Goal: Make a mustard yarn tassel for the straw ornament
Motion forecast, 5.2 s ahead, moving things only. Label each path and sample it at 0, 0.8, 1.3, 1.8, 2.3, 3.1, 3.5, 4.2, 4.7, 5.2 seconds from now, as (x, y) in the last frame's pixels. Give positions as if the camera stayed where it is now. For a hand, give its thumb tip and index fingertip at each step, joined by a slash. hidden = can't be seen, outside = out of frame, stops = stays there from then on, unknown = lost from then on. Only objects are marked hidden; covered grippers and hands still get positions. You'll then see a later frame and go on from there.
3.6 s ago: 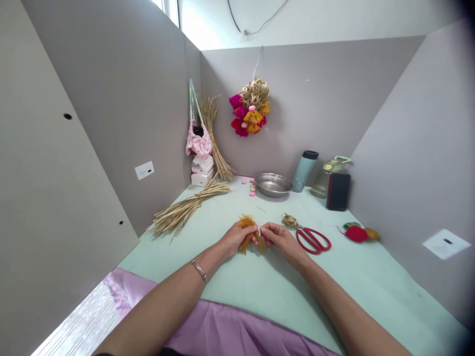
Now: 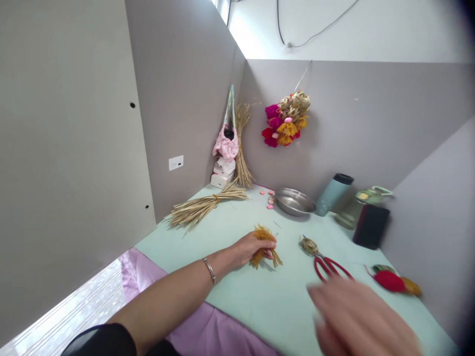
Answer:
right hand: (295, 279)/(292, 275) (280, 243)/(280, 246) (279, 242)/(280, 255) (278, 243)/(276, 250) (277, 250)/(277, 253) (278, 241)/(279, 256) (280, 244)/(276, 244) (282, 253)/(272, 250) (278, 241)/(279, 257) (279, 244)/(278, 252)

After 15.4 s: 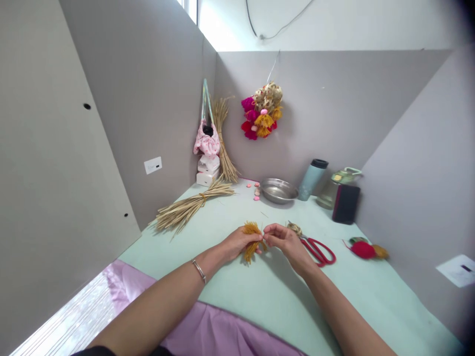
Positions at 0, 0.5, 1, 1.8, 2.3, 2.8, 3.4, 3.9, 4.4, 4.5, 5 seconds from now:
left hand: (265, 237)/(264, 239) (265, 238)/(263, 240) (263, 233)/(262, 236) (263, 226)/(263, 233) (264, 228)/(264, 230) (265, 229)/(262, 232) (266, 231)/(261, 237) (267, 235)/(262, 240) (264, 228)/(260, 233) (264, 228)/(261, 233) (266, 234)/(263, 237)
right hand: (264, 236)/(265, 233) (265, 238)/(265, 233) (265, 239)/(266, 233) (265, 236)/(268, 233) (264, 236)/(263, 232) (268, 230)/(269, 231) (265, 230)/(267, 236) (264, 232)/(266, 235) (277, 220)/(273, 226) (274, 222)/(270, 230) (265, 230)/(266, 240)

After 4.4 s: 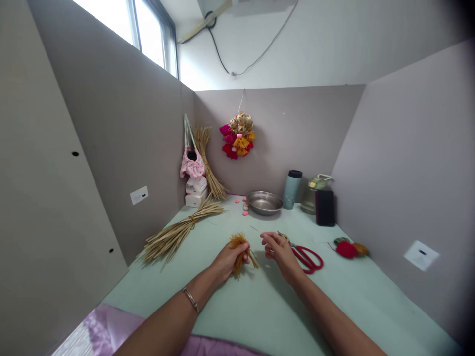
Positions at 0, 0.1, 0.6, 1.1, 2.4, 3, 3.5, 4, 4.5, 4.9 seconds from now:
left hand: (251, 243)/(249, 249) (251, 243)/(249, 249) (253, 249)/(252, 252) (252, 248)/(253, 253) (251, 245)/(249, 252) (251, 243)/(254, 244) (257, 257)/(257, 253) (260, 258)/(259, 255) (256, 253)/(255, 252) (254, 251)/(256, 250)
right hand: (262, 234)/(261, 240) (259, 236)/(258, 244) (252, 245)/(255, 255) (253, 249)/(253, 252) (252, 253)/(253, 256) (252, 251)/(254, 253) (252, 249)/(253, 251) (253, 246)/(255, 250) stops

